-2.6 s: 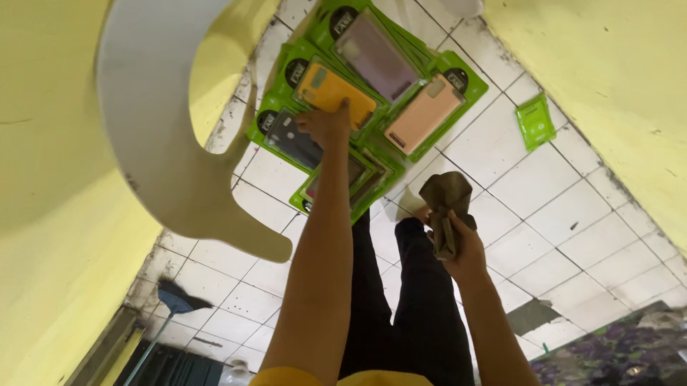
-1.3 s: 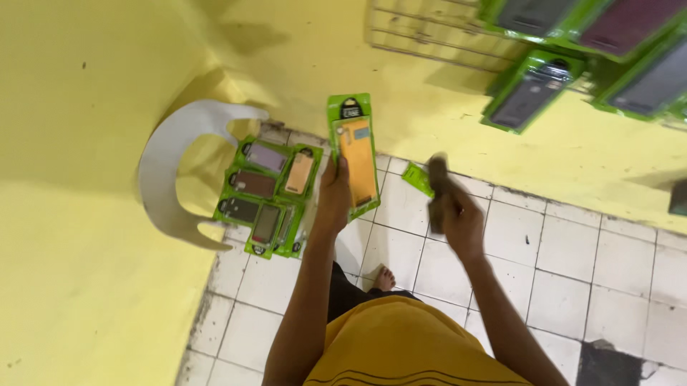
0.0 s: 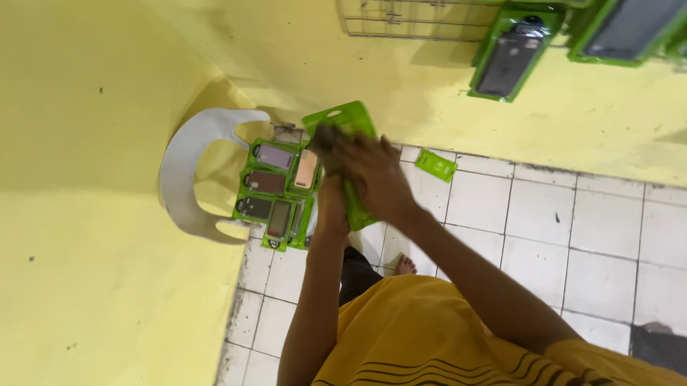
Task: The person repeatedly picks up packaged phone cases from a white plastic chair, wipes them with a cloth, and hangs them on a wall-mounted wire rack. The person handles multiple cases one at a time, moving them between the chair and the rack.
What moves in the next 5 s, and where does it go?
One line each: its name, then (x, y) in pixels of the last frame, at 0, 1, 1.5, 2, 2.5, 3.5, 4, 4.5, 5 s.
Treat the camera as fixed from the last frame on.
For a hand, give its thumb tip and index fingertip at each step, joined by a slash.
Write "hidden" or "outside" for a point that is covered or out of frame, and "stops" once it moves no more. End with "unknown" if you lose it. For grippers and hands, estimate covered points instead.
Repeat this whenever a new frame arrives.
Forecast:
brown wiping cloth: (333, 145) (291, 174) (275, 166) (275, 166) (275, 166) (275, 166) (275, 166) (275, 166) (266, 147)
packaged orange phone case: (346, 161) (251, 208) (267, 200) (410, 153) (460, 54) (462, 24) hidden hidden hidden
packaged dark case with red label: (278, 222) (278, 222) (278, 222) (278, 222) (278, 222) (278, 222) (278, 222) (306, 197) (330, 205)
left hand: (337, 165)/(349, 154) (244, 211)/(240, 210) (259, 200)/(259, 199) (403, 146)/(402, 142) (455, 68)/(452, 66) (418, 96)/(409, 91) (304, 184)/(283, 178) (302, 194)/(278, 197) (305, 197)/(304, 201)
right hand: (351, 173)/(333, 147) (280, 179)/(283, 169) (284, 175)/(291, 167) (415, 180)/(414, 177) (472, 80)/(470, 81) (444, 118)/(451, 116) (345, 154)/(342, 153) (294, 168)/(289, 152) (269, 150)/(257, 140)

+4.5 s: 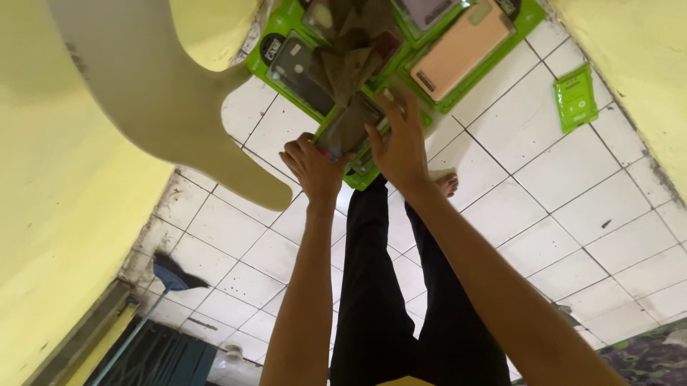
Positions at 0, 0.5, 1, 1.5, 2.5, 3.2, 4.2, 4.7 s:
brown wiping cloth: (354, 48) (338, 19) (408, 158) (418, 163) (421, 224) (380, 173) (376, 128) (393, 106)
packaged dark case with red label: (349, 131) (370, 174) (384, 189) (417, 179) (400, 178) (382, 144) (372, 154) (292, 48)
left hand: (351, 158)/(310, 139) (357, 197)/(350, 190) (391, 219)/(371, 174) (415, 226)/(404, 172) (395, 179)/(401, 161) (354, 158)/(374, 144) (341, 145)/(357, 133) (271, 71)/(273, 48)
right hand: (368, 129)/(379, 95) (341, 37)/outside (397, 183)/(414, 142) (418, 204)/(418, 172) (427, 257)/(430, 219) (390, 213)/(382, 187) (377, 156)/(372, 136) (382, 122)/(392, 101)

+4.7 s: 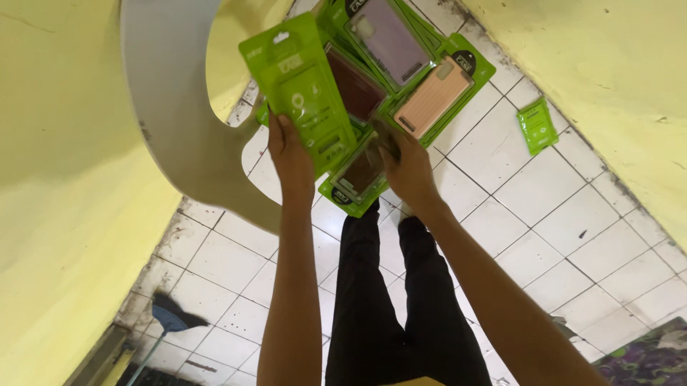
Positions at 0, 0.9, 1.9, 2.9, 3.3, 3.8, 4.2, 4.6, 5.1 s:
brown wiping cloth: (384, 134) (341, 96) (341, 96) (341, 96) (342, 108) (412, 147) (435, 199) (425, 211) (584, 261)
packaged dark case with red label: (299, 96) outside outside stops
packaged lilac phone case: (386, 40) (386, 40) (386, 40) (386, 40) (386, 40) (386, 40) (359, 16) (368, 41) (537, 305)
left hand: (286, 117)/(284, 98) outside outside (358, 138)/(323, 99) (330, 116)/(322, 104) (355, 33)/(335, 33) (366, 21)/(315, 27) (367, 54)/(322, 45) (579, 238)/(547, 190)
right hand: (380, 150)/(386, 131) outside outside (362, 145)/(383, 125) (352, 134)/(362, 124) (427, 148)/(421, 141) (446, 201)/(441, 200) (443, 213)/(435, 207) (503, 376)/(550, 363)

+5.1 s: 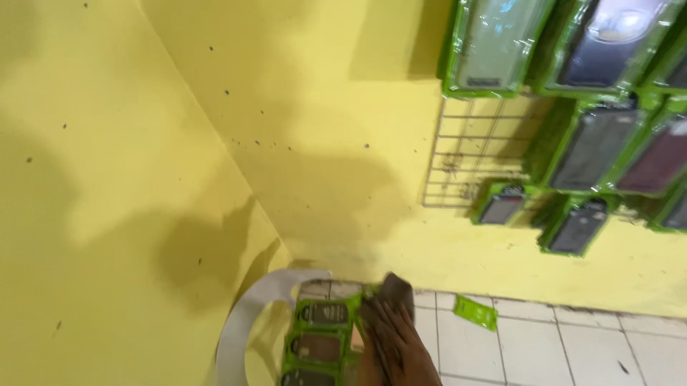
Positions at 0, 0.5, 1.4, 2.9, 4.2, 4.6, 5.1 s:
brown wiping cloth: (394, 297) (446, 309) (426, 256) (323, 322) (337, 320) stops
packaged lilac phone case: (370, 311) (351, 267) (384, 275) outside (512, 185) stops
left hand: (360, 286)/(369, 286) (326, 257)/(346, 245) (357, 260)/(342, 246) outside/(280, 384) (507, 189)/(508, 164) (497, 227)/(484, 199) (378, 372)/(364, 356)
right hand: (387, 346)/(378, 321) (463, 335)/(447, 314) (434, 290)/(425, 280) (319, 334)/(323, 320) (535, 192)/(533, 198) (519, 225)/(548, 214) (441, 361)/(447, 348)

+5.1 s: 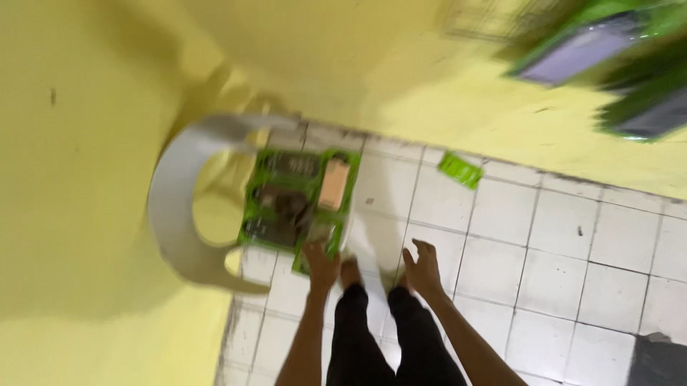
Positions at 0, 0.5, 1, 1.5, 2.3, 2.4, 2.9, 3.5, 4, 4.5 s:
brown wiping cloth: (292, 211) (286, 204) (329, 205) (368, 220) (327, 241) (325, 239) (447, 231) (647, 240) (374, 237) (335, 263)
packaged dark brown phone case: (320, 240) (320, 240) (320, 240) (316, 226) (341, 281) (330, 261) (384, 228) (433, 244) (371, 206) (233, 211)
left hand: (338, 249)/(325, 234) (299, 228)/(273, 215) (345, 255)/(338, 234) (330, 238)/(302, 213) (321, 251)/(340, 233) (312, 237)/(331, 215) (330, 215)/(309, 166) (411, 256)/(421, 228) (345, 241)/(366, 210) (187, 239)/(210, 209)
right hand: (406, 249)/(416, 237) (347, 251)/(349, 246) (352, 218)/(346, 220) (380, 229)/(381, 227) (329, 267)/(314, 232) (331, 285)/(310, 246) (464, 263)/(471, 239) (595, 292)/(662, 277) (381, 324)/(358, 274) (346, 314)/(314, 289)

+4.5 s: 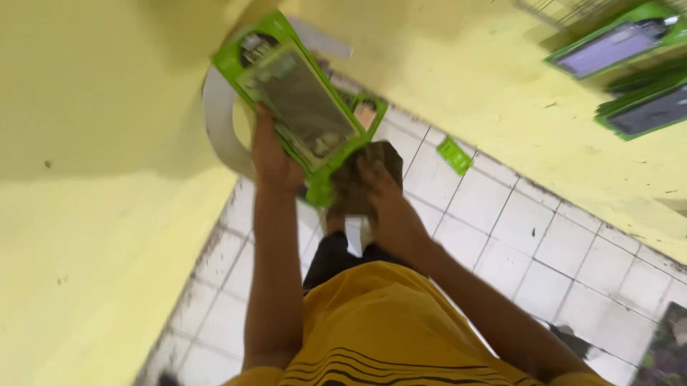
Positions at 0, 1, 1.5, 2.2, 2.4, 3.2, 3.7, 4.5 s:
brown wiping cloth: (365, 177) (315, 159) (315, 159) (315, 159) (315, 159) (308, 130) (376, 165) (419, 209)
packaged dark brown phone case: (297, 102) (409, 152) outside outside outside stops
left hand: (261, 109)/(282, 91) (364, 166)/(366, 163) (623, 144)/(621, 128) (592, 98)/(590, 85) (518, 126)/(510, 105) (311, 144)/(293, 123) (363, 190)/(369, 171) (352, 193)/(338, 167)
right hand: (373, 211)/(355, 182) (412, 182)/(397, 183) (627, 167)/(636, 160) (595, 121)/(599, 125) (544, 150)/(562, 146) (363, 178)/(362, 183) (379, 157)/(365, 161) (415, 191)/(412, 193)

